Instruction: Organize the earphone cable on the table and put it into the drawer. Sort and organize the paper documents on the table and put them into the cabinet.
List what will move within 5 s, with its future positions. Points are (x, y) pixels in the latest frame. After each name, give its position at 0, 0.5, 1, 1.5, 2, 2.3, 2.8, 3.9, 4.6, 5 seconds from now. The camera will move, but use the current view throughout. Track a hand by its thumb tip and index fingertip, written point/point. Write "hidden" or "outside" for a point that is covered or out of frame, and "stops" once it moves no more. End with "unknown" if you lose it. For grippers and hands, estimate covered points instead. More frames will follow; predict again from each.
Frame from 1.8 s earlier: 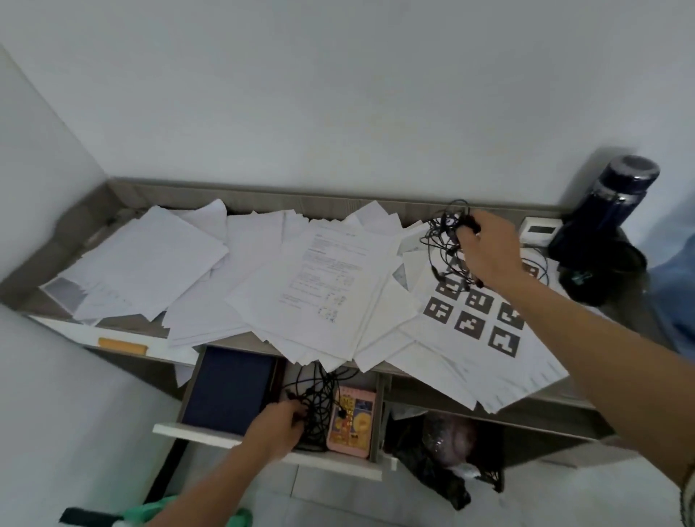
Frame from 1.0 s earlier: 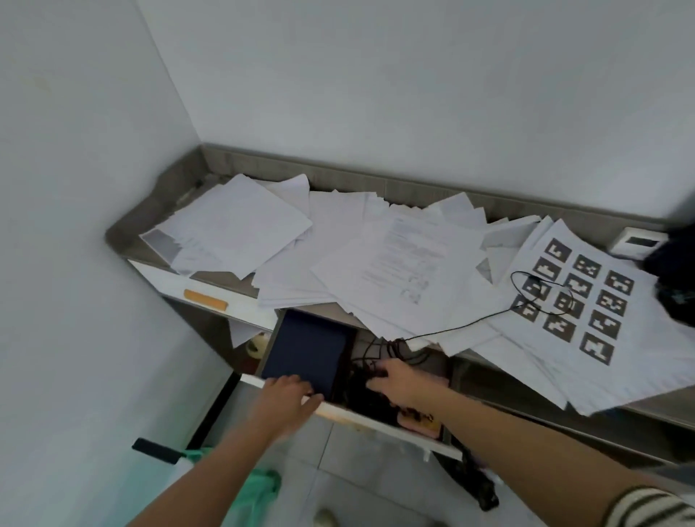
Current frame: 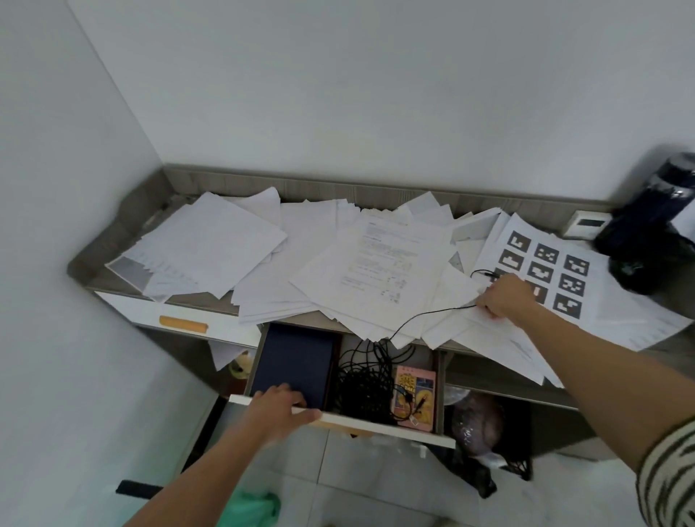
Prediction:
tangled black earphone cable: (366, 385) (356, 381) (354, 378) (363, 361) hidden hidden hidden hidden hidden hidden
white-fronted drawer with orange handle: (341, 419) (331, 420) (329, 417) (337, 398) (343, 366) (348, 348) (347, 347) hidden hidden hidden
paper stack with printed text page: (378, 266) (378, 266) (378, 266) (378, 266) (378, 266) (378, 266) (378, 266) (378, 267) (395, 195) (407, 221)
left hand: (324, 411)/(305, 405) (310, 422)/(302, 401) (291, 410)/(294, 397) (297, 384)/(291, 377) (307, 352)/(308, 302) (301, 352)/(303, 316) (301, 330)/(311, 307) (349, 253)/(358, 244) (363, 171)/(372, 157) (377, 215)/(386, 203)
right hand: (479, 297)/(489, 303) (364, 402)/(360, 401) (363, 376)/(358, 356) (403, 415)/(415, 397) (404, 380)/(421, 320) (405, 368)/(428, 322) (409, 343)/(426, 299) (402, 245)/(404, 243) (420, 193)/(427, 182) (442, 212)/(437, 219)

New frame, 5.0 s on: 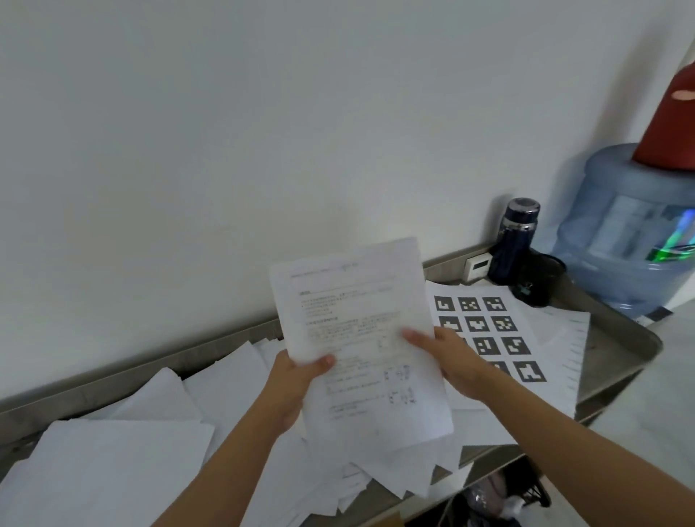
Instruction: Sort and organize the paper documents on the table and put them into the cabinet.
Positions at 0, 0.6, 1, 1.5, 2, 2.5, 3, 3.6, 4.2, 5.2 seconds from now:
paper stack with printed text page: (362, 348) (469, 343) (476, 352) (476, 268) (480, 292) (412, 367) (405, 390) (404, 392) (411, 404) (381, 421)
sheets with black square markers: (483, 339) (524, 339) (508, 322) hidden hidden hidden hidden hidden hidden hidden
blank off-white sheet: hidden hidden hidden (532, 354) (532, 354) (532, 354) (504, 324) (486, 331) (458, 253) (380, 416)
sheets with word columns: hidden (580, 339) (580, 339) (580, 339) (580, 339) (567, 373) (543, 356) (540, 369) stops
left hand: (334, 363)/(333, 341) (450, 335)/(444, 327) (449, 333)/(443, 327) (459, 282)/(437, 261) (475, 316)/(458, 297) (394, 360)/(384, 358) (388, 385)/(380, 380) (384, 388)/(380, 381) (382, 377)/(380, 379) (344, 407)/(344, 406)
right hand: (402, 332)/(394, 335) (539, 308)/(536, 319) (509, 329)/(506, 330) (519, 272)/(506, 258) (512, 307)/(500, 288) (577, 306)/(578, 309) (525, 324)/(529, 332) (525, 328)/(535, 335) (487, 251)/(484, 248) (449, 329)/(450, 331)

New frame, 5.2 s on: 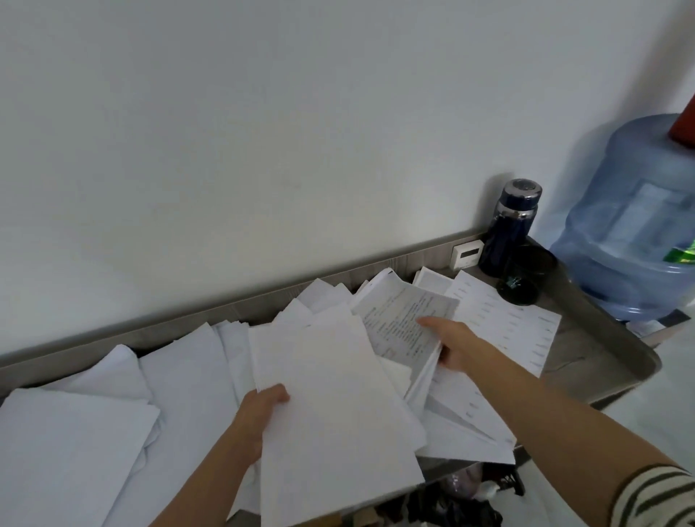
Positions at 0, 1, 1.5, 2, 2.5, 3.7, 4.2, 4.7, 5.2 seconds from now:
paper stack with printed text page: (331, 418) (334, 427) (343, 429) (348, 419) (348, 415) (347, 424) (353, 413) stops
gray printed sheet: (400, 324) (333, 396) (332, 405) (339, 396) (338, 394) (283, 332) (312, 322) (306, 323) (302, 324)
sheets with word columns: (500, 337) (500, 337) (466, 359) (449, 330) (440, 290) (367, 368) (350, 418) (352, 412) (349, 412)
blank white sheet: hidden hidden hidden (483, 430) (483, 430) (483, 430) (465, 347) (465, 347) (422, 288)
left hand: (289, 403)/(292, 401) (249, 367)/(288, 380) (299, 389)/(291, 383) (307, 371)/(298, 367) (306, 374)/(299, 372) (275, 344)/(283, 366) (303, 379)/(293, 375) (301, 380)/(292, 374) (300, 385)/(294, 377)
right hand: (417, 325)/(420, 327) (349, 326)/(349, 301) (500, 302)/(523, 300) (469, 350)/(479, 354) (458, 296)/(462, 306) (397, 330)/(398, 337) (509, 324)/(528, 317) (488, 307)/(522, 305) (422, 260)/(420, 264)

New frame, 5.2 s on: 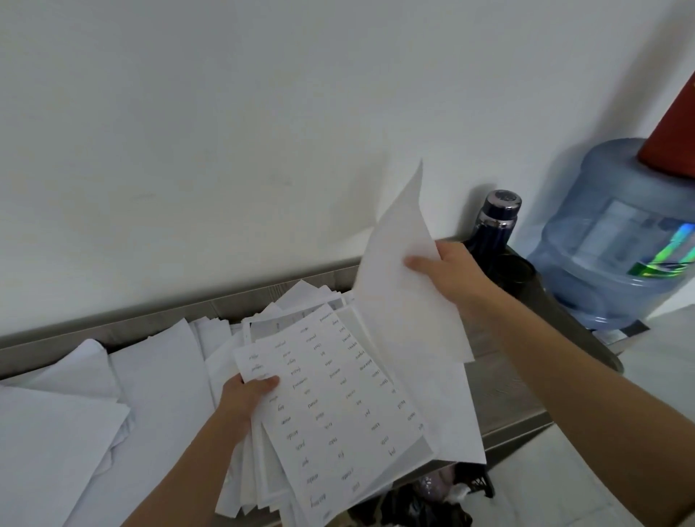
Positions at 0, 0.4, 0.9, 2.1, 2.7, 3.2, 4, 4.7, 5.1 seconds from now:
paper stack with printed text page: (331, 413) (333, 422) (330, 365) (296, 362) (298, 315) (297, 331) (287, 410) (289, 483) (293, 402)
gray printed sheet: (285, 323) (290, 290) (297, 239) hidden hidden hidden hidden hidden hidden
blank white sheet: (407, 288) (326, 373) (326, 371) (291, 370) (294, 319) (294, 333) (286, 410) hidden hidden
few white sheets with dashed edge: (445, 413) (445, 413) (445, 413) (445, 413) (445, 413) (445, 413) (394, 388) (313, 362) (289, 399)
left hand: (280, 384)/(274, 376) (237, 349)/(272, 363) (290, 348)/(288, 324) (250, 337)/(240, 313) (291, 356)/(267, 328) (267, 356)/(261, 346) (260, 409)/(252, 407) (202, 368)/(228, 385) (251, 399)/(248, 384)
right hand: (408, 262)/(405, 266) (355, 347)/(355, 347) (360, 322)/(367, 304) (333, 307)/(325, 292) (317, 330)/(316, 311) (324, 352)/(321, 337) (393, 365)/(402, 365) (340, 317)/(338, 319) (318, 352)/(332, 330)

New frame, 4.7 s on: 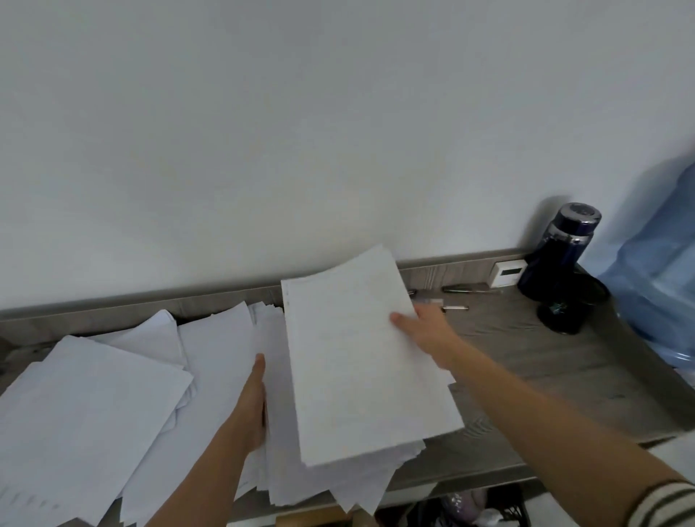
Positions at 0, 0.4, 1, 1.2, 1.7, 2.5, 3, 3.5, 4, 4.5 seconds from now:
paper stack with printed text page: (326, 473) (336, 395) (334, 324) (318, 284) (321, 325) (523, 392) (523, 386) (523, 361) stops
few white sheets with dashed edge: (364, 359) (335, 391) (329, 325) (310, 284) (312, 327) (530, 391) (529, 386) (523, 361) stops
thin stack of faintly printed sheets: (367, 487) (367, 487) (367, 487) (367, 487) (367, 487) (367, 487) (367, 487) (367, 487) (294, 437) hidden
left hand: (259, 350)/(278, 369) (303, 385)/(298, 370) (298, 350)/(294, 334) (283, 326)/(278, 298) (294, 348)/(285, 321) (469, 389)/(475, 376) (447, 369)/(448, 360) (288, 427)/(272, 408) (278, 433)/(266, 406) (209, 348)/(236, 343)
right hand: (392, 317)/(390, 320) (367, 349)/(381, 330) (374, 349)/(369, 322) (367, 328)/(357, 299) (348, 353)/(348, 319) (541, 364)/(546, 355) (554, 338)/(558, 311) (393, 368)/(397, 342) (361, 354)/(360, 347) (311, 341)/(309, 336)

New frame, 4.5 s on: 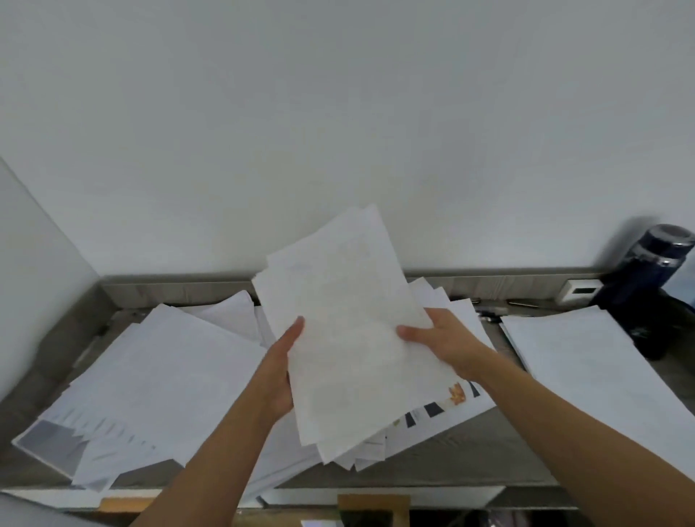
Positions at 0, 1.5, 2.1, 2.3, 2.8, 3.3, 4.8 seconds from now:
thin stack of faintly printed sheets: (350, 331) (113, 448) (102, 430) (117, 436) (127, 418) (91, 319) (635, 386)
fanned bunch of white sheets: (163, 382) (211, 353) (170, 299) (164, 264) (197, 401) (202, 313) (612, 385)
left hand: (308, 321)/(326, 322) (93, 463)/(88, 470) (98, 439)/(99, 441) (106, 430)/(108, 434) (120, 404)/(124, 387) (144, 328)/(133, 289) (529, 386)/(527, 367)
right hand: (398, 327)/(394, 323) (199, 350)/(223, 326) (194, 286)/(199, 284) (197, 255)/(197, 261) (217, 388)/(221, 384) (222, 312)/(222, 282) (626, 374)/(629, 375)

